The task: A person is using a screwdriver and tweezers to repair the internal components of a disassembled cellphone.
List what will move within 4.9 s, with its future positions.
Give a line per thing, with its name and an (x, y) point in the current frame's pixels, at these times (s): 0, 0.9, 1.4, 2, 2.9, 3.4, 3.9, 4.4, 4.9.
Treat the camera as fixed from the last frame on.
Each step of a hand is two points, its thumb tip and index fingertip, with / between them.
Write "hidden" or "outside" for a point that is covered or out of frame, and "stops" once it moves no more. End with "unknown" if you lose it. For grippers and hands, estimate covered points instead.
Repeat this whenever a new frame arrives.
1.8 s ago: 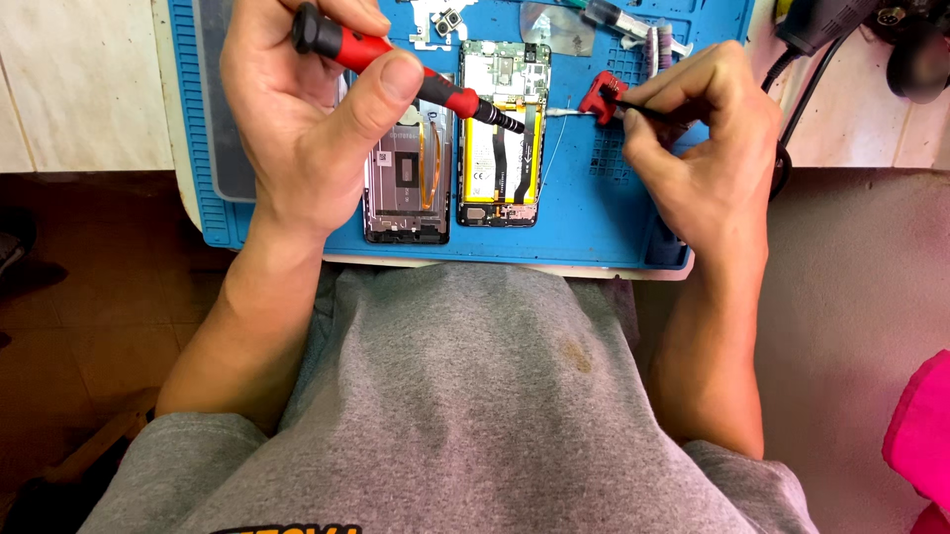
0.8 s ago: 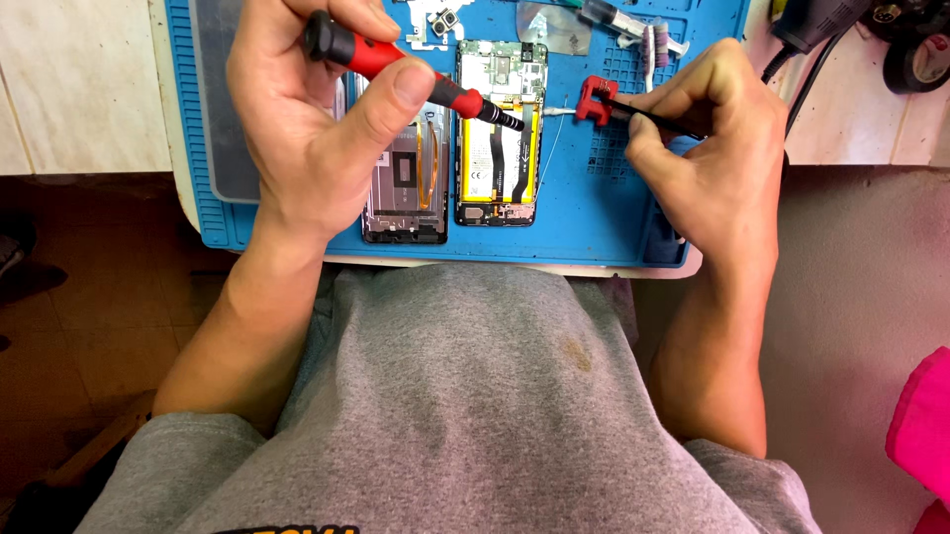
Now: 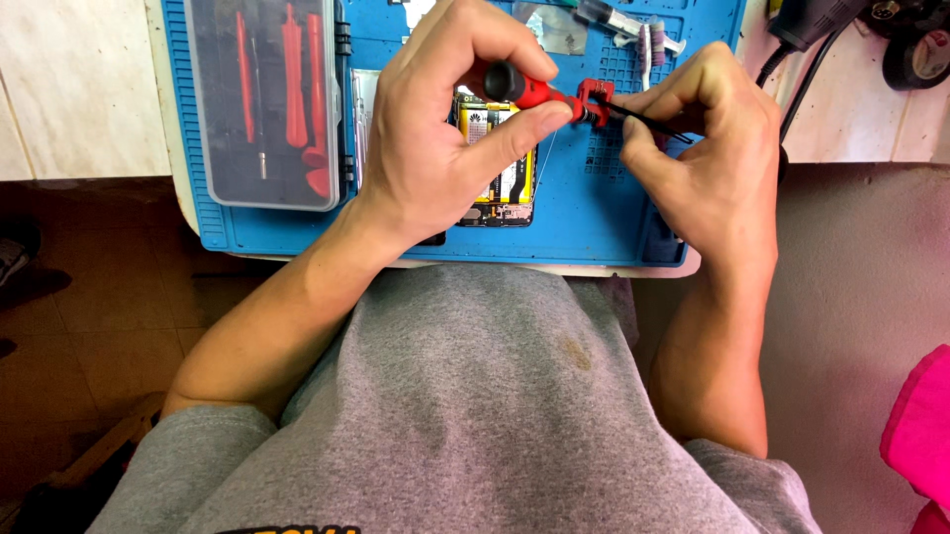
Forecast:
red and black precision screwdriver: (543, 96) (534, 100) (530, 99) (436, 84) (436, 87) (506, 143) (619, 172) (646, 147) (632, 186)
black curved tweezers: (650, 122) (662, 121) (664, 111) (669, 82) (597, 161) (572, 173) stops
left hand: (567, 98)/(541, 76) (551, 98)/(541, 87) (550, 100)/(539, 85) (454, 90)/(419, 52) (434, 83)/(398, 17) (534, 175)/(502, 99) (543, 187)/(539, 121) (455, 106)/(446, 64) (458, 105)/(451, 70)
right hand: (641, 120)/(662, 126) (650, 121)/(670, 121) (649, 116)/(661, 113) (659, 103)/(680, 108) (612, 168)/(623, 163) (538, 191)/(562, 148) (579, 187)/(612, 160) (609, 165)/(729, 56) (617, 173)/(681, 150)

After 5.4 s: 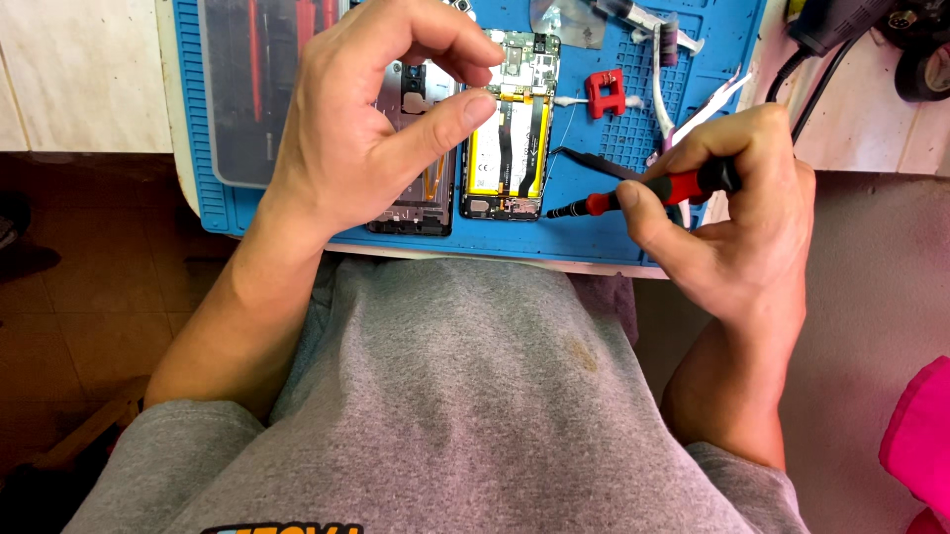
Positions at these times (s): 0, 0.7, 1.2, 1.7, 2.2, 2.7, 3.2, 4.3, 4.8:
red and black precision screwdriver: (641, 194) (638, 193) (596, 230) (591, 233) (594, 224) (595, 209) (598, 222) (606, 225) (607, 225)
left hand: (492, 93)/(485, 59) (496, 95)/(486, 65) (496, 96)/(488, 65) (500, 97)/(491, 63) (497, 98)/(489, 63) (528, 146)/(526, 97) (610, 229)/(626, 208) (633, 245)/(635, 194) (612, 240)/(604, 200)
right hand: (628, 180)/(681, 175) (621, 186)/(673, 171) (584, 217)/(589, 212) (569, 201)/(573, 211) (581, 213)/(580, 172) (601, 223)/(661, 211) (656, 250)/(652, 212) (636, 249)/(657, 246) (635, 249)/(660, 251)

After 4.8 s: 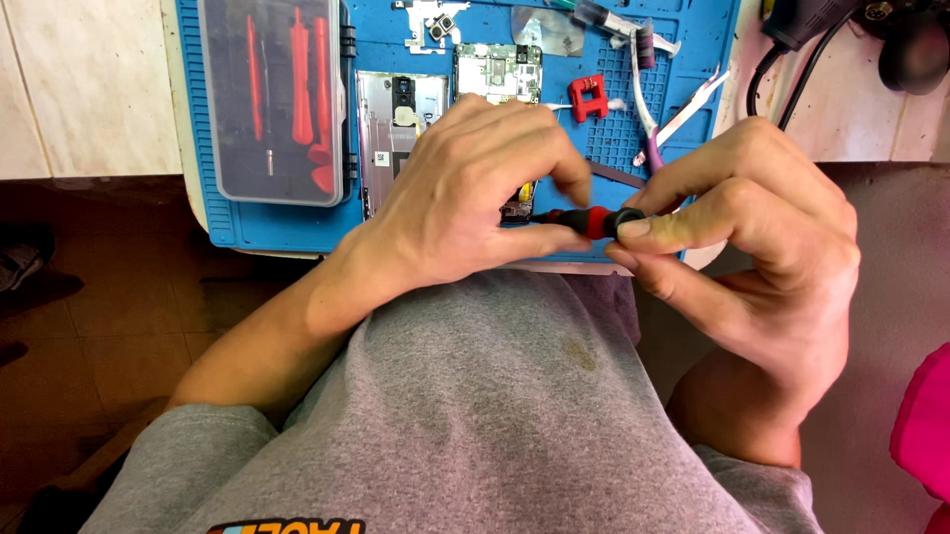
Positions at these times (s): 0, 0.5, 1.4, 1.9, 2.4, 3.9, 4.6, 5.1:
red and black precision screwdriver: (583, 221) (583, 223) (582, 224) (584, 218) (587, 217) (597, 205) (574, 218) (571, 220)
left hand: (591, 235)/(580, 197) (587, 239)/(601, 210) (598, 247)/(591, 210) (597, 242)/(603, 202) (596, 236)/(630, 183) (589, 222)/(619, 181) (581, 228)/(562, 204) (615, 242)/(585, 207)
right hand: (609, 242)/(633, 243) (609, 245)/(628, 245) (610, 248)/(632, 241) (612, 242)/(630, 233) (610, 240)/(631, 232) (606, 215)/(643, 214) (590, 239)/(615, 231) (590, 244)/(610, 233)

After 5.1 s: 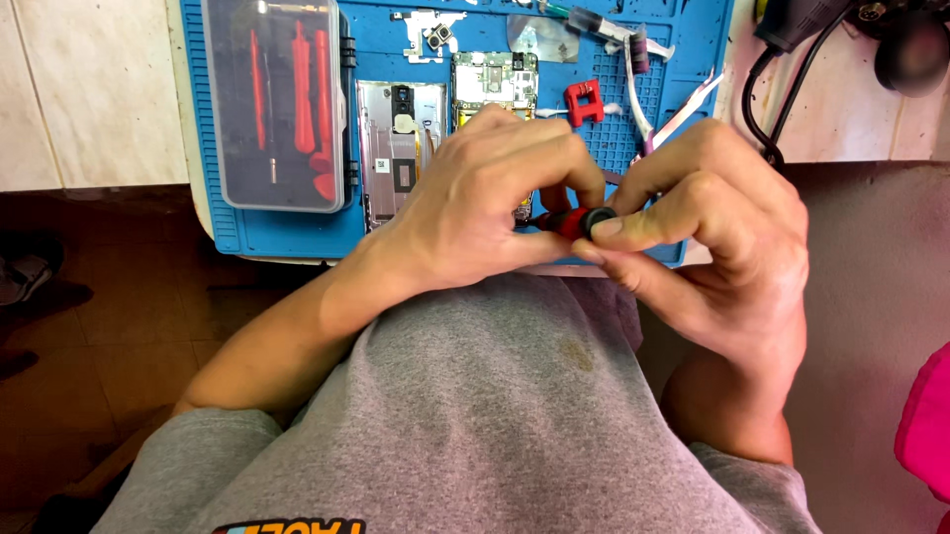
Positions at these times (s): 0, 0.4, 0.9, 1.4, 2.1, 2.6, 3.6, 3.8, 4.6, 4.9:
red and black precision screwdriver: (568, 223) (567, 220) (569, 220) (573, 219) (568, 219) (573, 216) (442, 81) stops
black curved tweezers: (609, 177) (609, 177) (609, 177) (609, 177) (609, 177) (602, 174) (596, 171) (595, 171) (590, 184) (597, 181)
left hand: (612, 243)/(582, 210) (588, 232)/(568, 206) (612, 239)/(612, 190) (605, 253)/(631, 169) (616, 253)/(630, 167) (580, 236)/(621, 164) (439, 92)/outside (424, 79)/outside (420, 71)/outside (419, 72)/outside
right hand: (586, 245)/(606, 234) (582, 236)/(607, 228) (588, 237)/(610, 230) (593, 236)/(619, 230) (587, 235)/(612, 228) (588, 229)/(618, 227) (595, 190)/(605, 167) (596, 186)/(607, 169) (599, 192)/(613, 183) (601, 191)/(607, 179)

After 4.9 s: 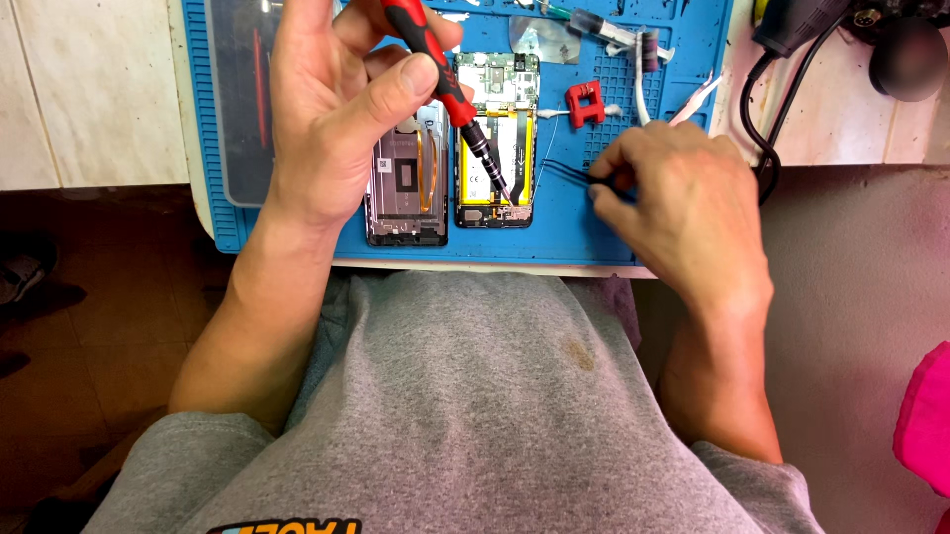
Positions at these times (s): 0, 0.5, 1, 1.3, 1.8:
black curved tweezers: (600, 179) (642, 154) (641, 156) (629, 159) (632, 154)
right hand: (602, 190)/(608, 178) (651, 173)/(665, 166) (649, 172)/(665, 165) (638, 179)/(653, 164) (631, 163)/(660, 172)

